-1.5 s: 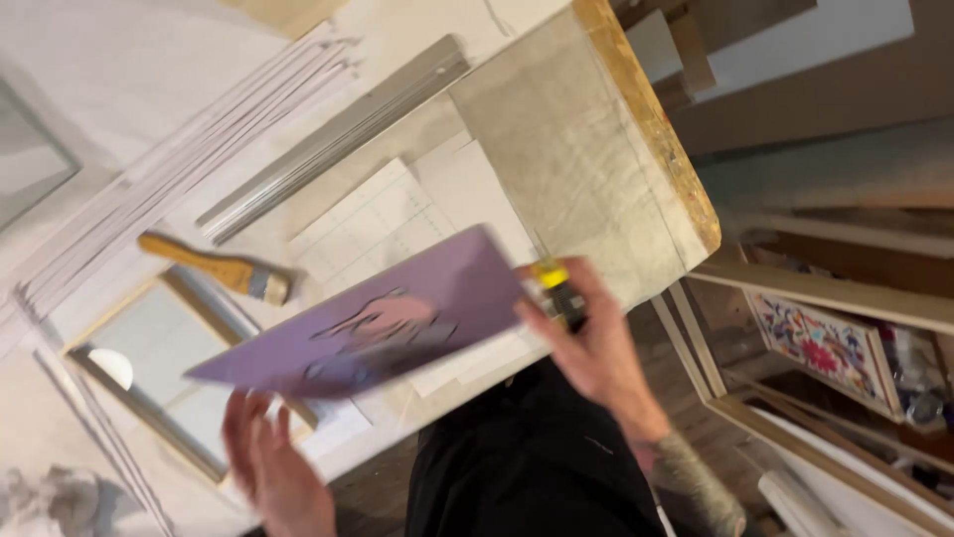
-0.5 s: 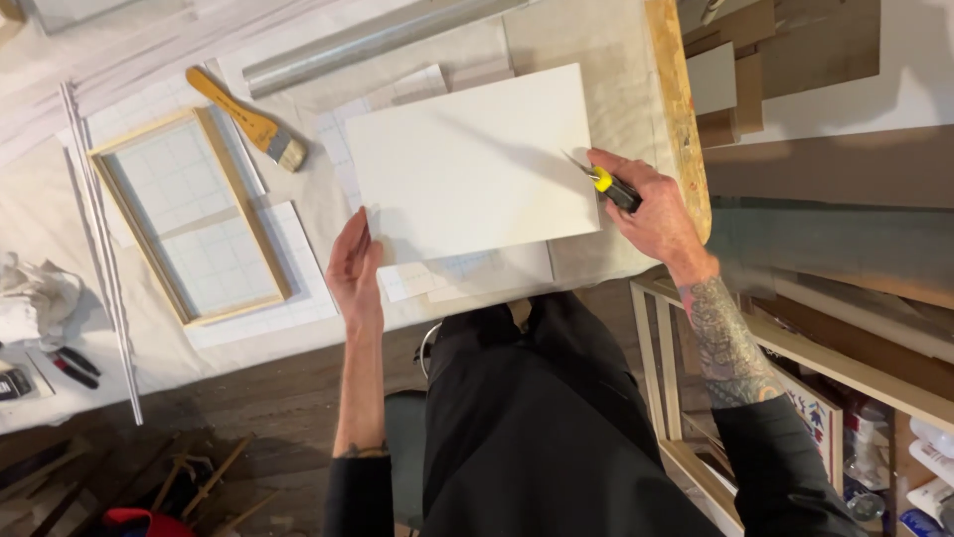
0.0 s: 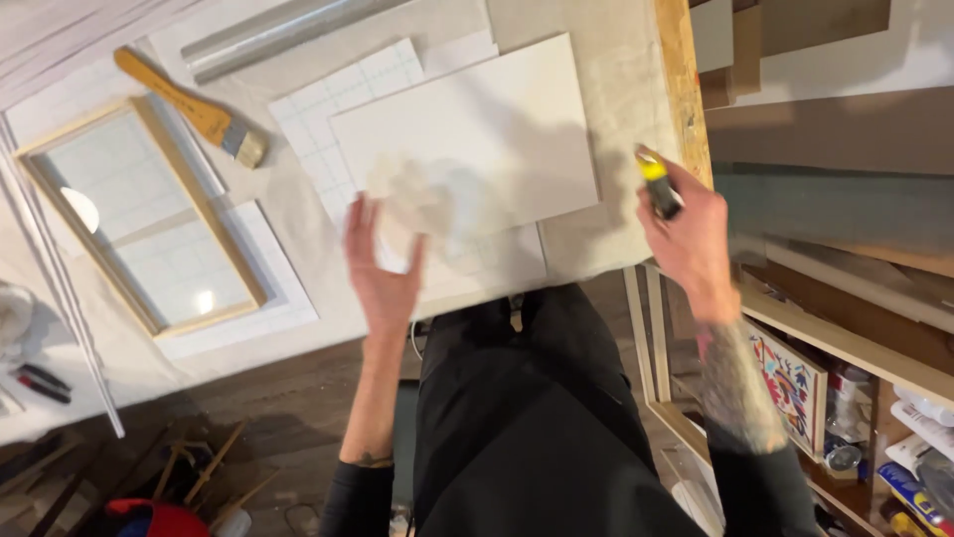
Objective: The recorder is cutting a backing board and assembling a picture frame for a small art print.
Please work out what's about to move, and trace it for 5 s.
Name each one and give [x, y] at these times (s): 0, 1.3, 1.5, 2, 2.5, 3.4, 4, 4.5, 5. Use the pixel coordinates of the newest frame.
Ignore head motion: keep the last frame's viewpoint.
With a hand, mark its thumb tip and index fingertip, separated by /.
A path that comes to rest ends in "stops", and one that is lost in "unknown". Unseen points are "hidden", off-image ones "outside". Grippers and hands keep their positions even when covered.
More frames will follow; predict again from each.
yellow and black utility knife: [656, 182] [585, 96] [585, 89] [579, 90] [575, 94] [575, 107] [584, 151] [592, 191] [601, 231]
left hand: [430, 240]/[388, 200] [580, 200]/[554, 76] [576, 203]/[556, 75] [577, 202]/[558, 75] [573, 200]/[556, 75] [568, 195]/[552, 72] [545, 165]/[552, 74] [574, 195]/[553, 72] [575, 200]/[553, 76]
right hand: [642, 201]/[639, 158] [591, 140]/[595, 72] [588, 131]/[594, 65] [583, 130]/[585, 68] [582, 135]/[583, 73] [584, 148]/[582, 89] [589, 186]/[592, 130] [596, 226]/[599, 174] [605, 266]/[607, 216]

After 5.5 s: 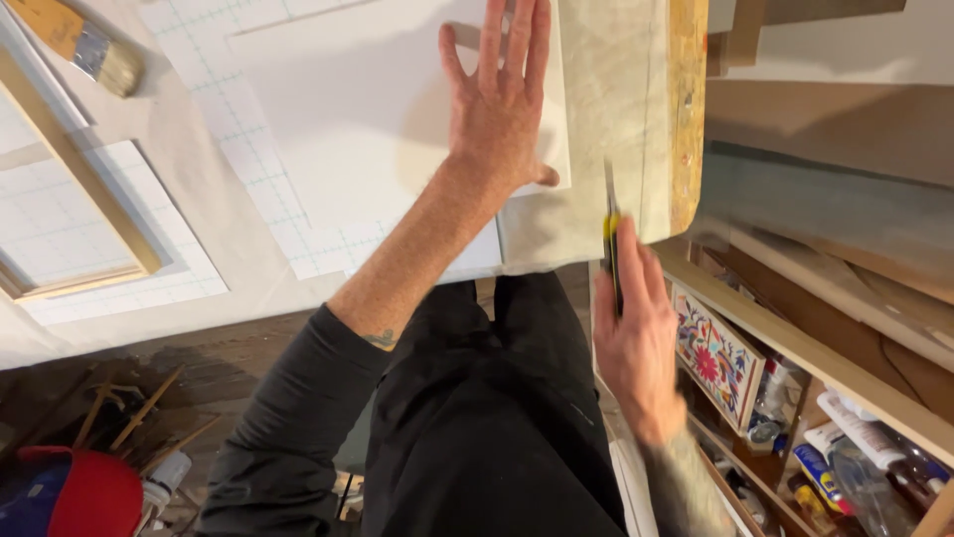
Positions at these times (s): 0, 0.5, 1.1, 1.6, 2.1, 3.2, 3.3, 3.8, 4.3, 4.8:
white backing board with purple art print: [405, 107] [405, 107] [405, 107] [405, 107] [405, 107] [405, 107] [405, 107] [405, 107] [402, 131] [344, 154]
yellow and black utility knife: [611, 234] [563, 33] [561, 50] [569, 142] [591, 268] [619, 193] [636, 195] [606, 126] [586, 120] [626, 143]
short thin white offcut strip: hidden hidden hidden hidden hidden [601, 59] [605, 63] [611, 94] stops
left hand: [550, 184]/[535, 9] [549, 188]/[537, 12] [543, 181]/[540, 11] [542, 167]/[539, 9] [554, 181]/[538, 6] [554, 180]/[538, 10] [555, 181]/[539, 11] [413, 150]/[320, 88] [341, 159]/[274, 135] [251, 249]/[190, 193]
right hand: [600, 272]/[628, 214] [569, 90]/outside [563, 106]/[574, 24] [572, 188]/[581, 116] [590, 305]/[607, 251] [611, 230]/[640, 169] [620, 232]/[658, 171] [573, 155]/[602, 113] [542, 151]/[568, 113] [573, 154]/[597, 107]

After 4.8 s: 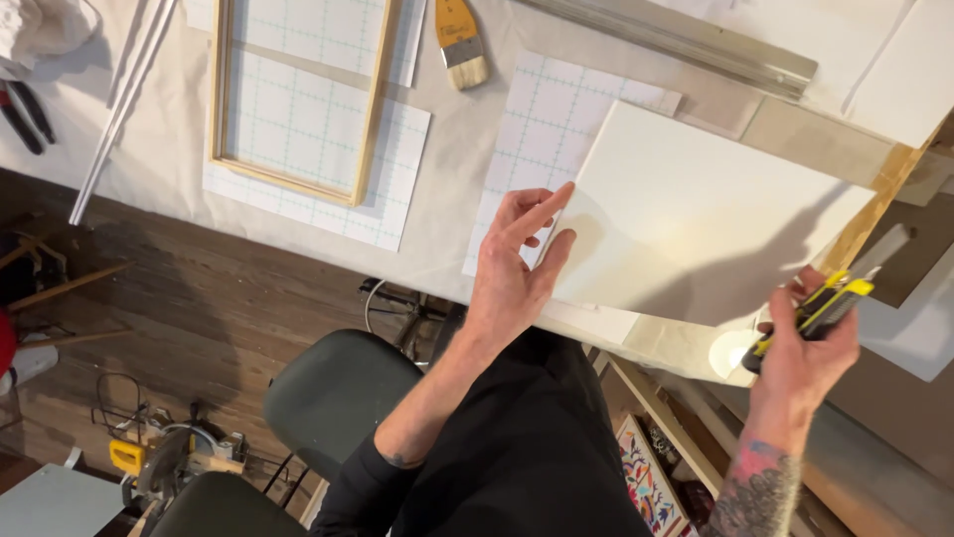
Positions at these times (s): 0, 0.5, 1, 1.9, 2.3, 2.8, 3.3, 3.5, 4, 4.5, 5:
white backing board with purple art print: [698, 221] [673, 231] [669, 243] [729, 238] [690, 226] [687, 211] [679, 209] [680, 209] [665, 200] [660, 196] [665, 188]
yellow and black utility knife: [823, 306] [829, 323] [830, 319] [769, 372] [621, 388] [628, 370] [632, 366] [630, 365] [683, 377] [793, 240] [804, 169]
left hand: [573, 239]/[565, 182] [545, 254]/[544, 194] [560, 281]/[563, 199] [630, 221]/[625, 133] [738, 167]/[767, 124] [715, 161]/[747, 115] [701, 166]/[742, 114] [699, 169]/[747, 113] [686, 292]/[755, 174] stops
right hand: [776, 292]/[807, 272] [804, 291]/[827, 269] [795, 298]/[812, 275] [719, 373]/[763, 340] [604, 379]/[613, 347] [608, 364]/[621, 332] [610, 360]/[623, 329] [609, 359]/[624, 327] [650, 377]/[665, 357] [759, 268]/[832, 227] [772, 200]/[845, 152]

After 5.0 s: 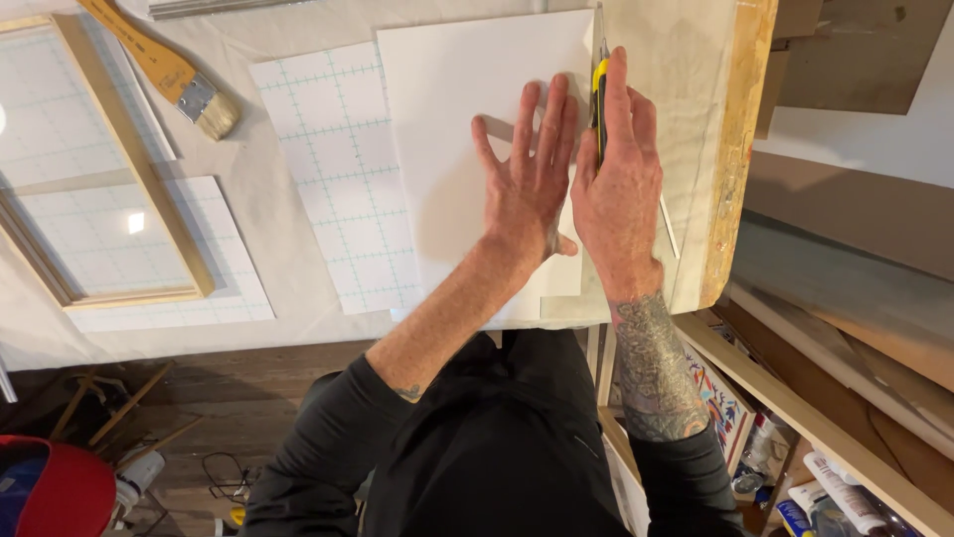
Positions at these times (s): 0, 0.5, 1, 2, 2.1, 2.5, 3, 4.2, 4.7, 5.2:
yellow and black utility knife: [601, 87] [598, 82] [600, 83] [598, 99] [598, 104] [600, 126] [600, 168] [595, 279] [591, 321] [589, 355]
left hand: [569, 253]/[569, 103] [571, 253]/[572, 104] [572, 253]/[571, 105] [572, 255]/[572, 104] [569, 252]/[571, 104] [556, 224]/[574, 100] [571, 239]/[572, 98] [573, 248]/[568, 101] stops
right hand: [592, 132]/[627, 50] [590, 126]/[621, 46] [591, 128]/[617, 52] [592, 145]/[616, 71] [592, 147]/[617, 73] [594, 171]/[619, 100] [593, 215]/[615, 144] [587, 317]/[610, 264] [584, 356]/[607, 308] [584, 386]/[603, 339]

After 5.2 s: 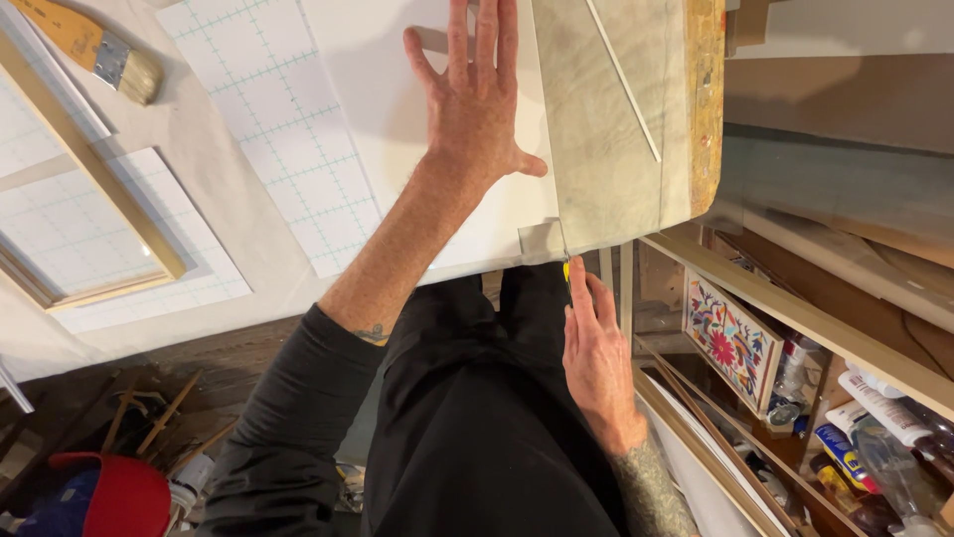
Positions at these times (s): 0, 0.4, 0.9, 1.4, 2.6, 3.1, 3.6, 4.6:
yellow and black utility knife: [568, 274] [604, 269] outside outside [549, 57] outside outside [551, 122]
right hand: [568, 309]/[579, 255] [589, 296]/[616, 239] [536, 16]/outside [529, 18]/outside [554, 113]/[563, 22] [546, 15]/outside [530, 12]/outside [555, 172]/[566, 93]

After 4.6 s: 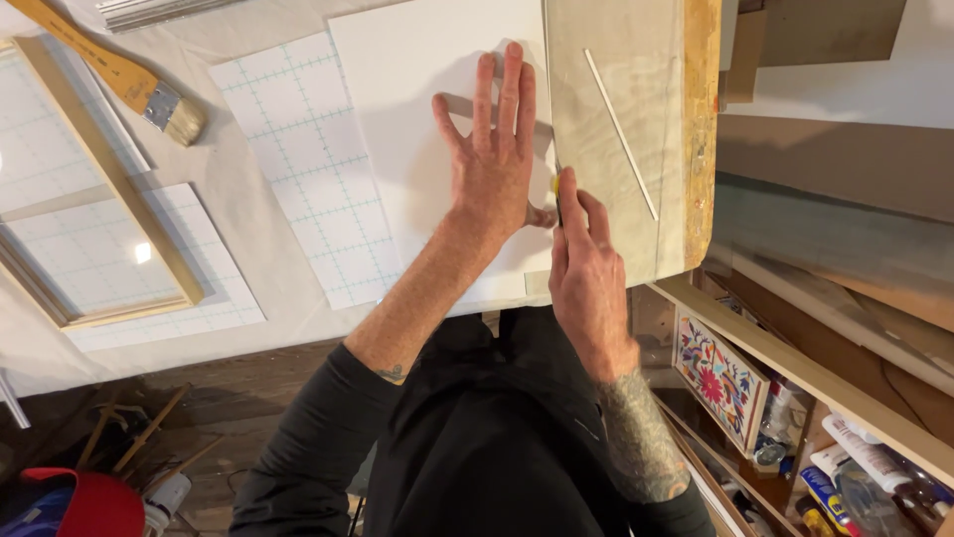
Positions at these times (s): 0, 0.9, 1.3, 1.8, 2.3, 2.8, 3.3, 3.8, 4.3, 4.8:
white backing board with purple art print: [450, 142] [450, 142] [450, 142] [450, 142] [473, 152] [444, 131] [459, 117] [467, 145] [451, 141] [451, 133]
yellow and black utility knife: [558, 191] [618, 162] [641, 89] [597, 160] [583, 168] [567, 215] [423, 298] [400, 276] [390, 272] [400, 291]
short thin white offcut strip: [622, 136] [622, 136] [614, 122] [645, 146] stops
long thin white offcut sliver: hidden [576, 94] [604, 101] [638, 109] stops
left hand: [550, 226]/[520, 72] [552, 229]/[521, 74] [556, 202]/[521, 79] [433, 203]/[363, 154] [415, 197]/[378, 161] [359, 170]/[299, 122] [523, 43]/[513, 26] [539, 176]/[538, 146] [523, 180]/[525, 153] [500, 130]/[522, 83]
right hand: [559, 234]/[572, 169] [593, 190]/[638, 135] [604, 127]/[655, 76] [570, 180]/[594, 154] [540, 191]/[568, 154] [516, 240]/[577, 164] [379, 321]/[418, 242] [362, 282]/[386, 228] [353, 277]/[375, 229] [364, 307]/[377, 266]

